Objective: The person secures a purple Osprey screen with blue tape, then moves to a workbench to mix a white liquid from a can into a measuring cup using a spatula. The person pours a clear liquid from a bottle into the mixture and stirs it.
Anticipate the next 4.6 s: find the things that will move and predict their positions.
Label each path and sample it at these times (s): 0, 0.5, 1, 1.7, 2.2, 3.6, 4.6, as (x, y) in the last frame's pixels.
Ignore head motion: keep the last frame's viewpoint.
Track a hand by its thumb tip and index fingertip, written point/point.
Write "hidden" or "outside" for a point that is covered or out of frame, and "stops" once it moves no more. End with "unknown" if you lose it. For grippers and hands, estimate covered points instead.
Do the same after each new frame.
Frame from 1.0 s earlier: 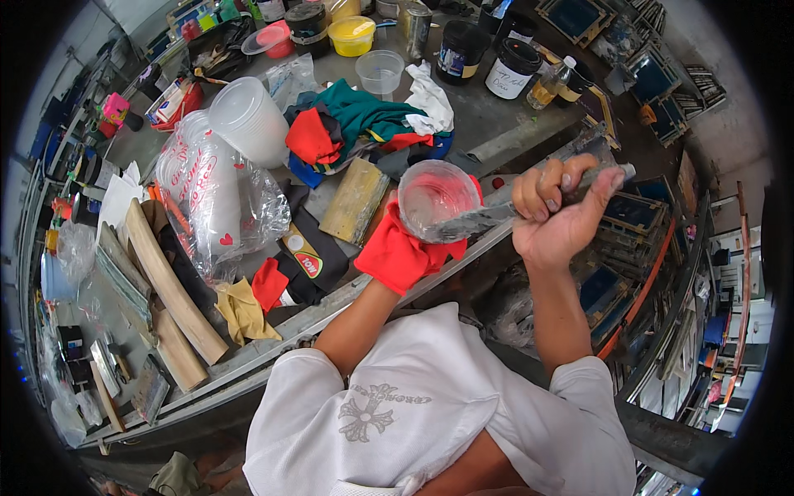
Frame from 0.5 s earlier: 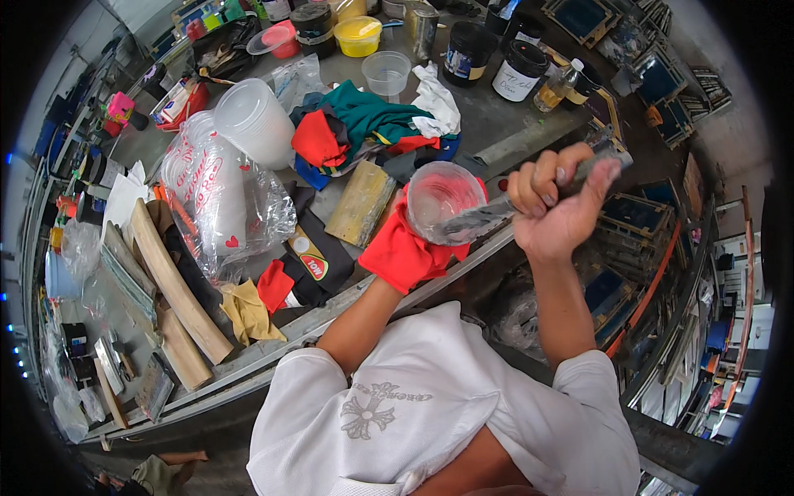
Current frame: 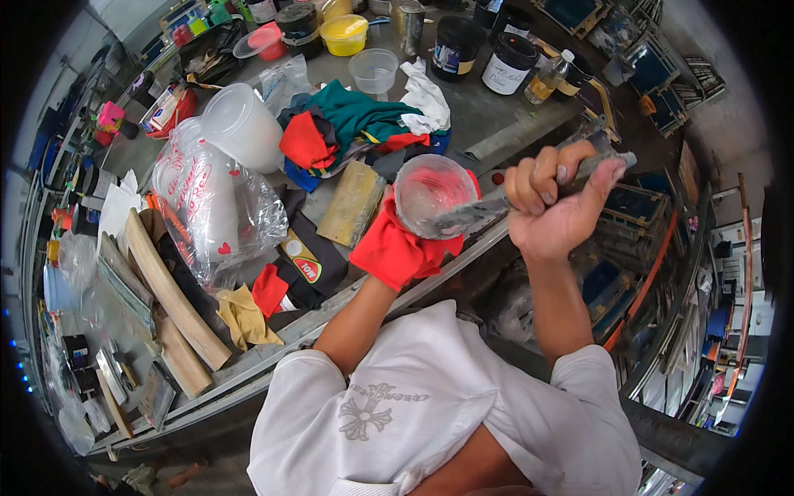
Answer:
clear plastic measuring cup: (435, 196) (436, 197) (451, 191) (507, 120) (499, 115) stops
gray metal spatula: (524, 196) (516, 193) (527, 213) (543, 138) (514, 138) (479, 140) (479, 140)
red cloth rag: (396, 248) (399, 249) (414, 237) (478, 156) stops
left hand: (434, 222)/(426, 185) (448, 232)/(425, 191) (418, 197)/(444, 180) (470, 112)/(489, 118) (416, 98)/(414, 105) (395, 136)/(424, 140) (384, 205)/(392, 198)
right hand: (624, 169)/(567, 174) (616, 165)/(559, 171) (602, 238)/(549, 218) (533, 177)/(542, 149) (509, 157)/(508, 139) (508, 321)/(508, 320) (584, 277)/(585, 287)

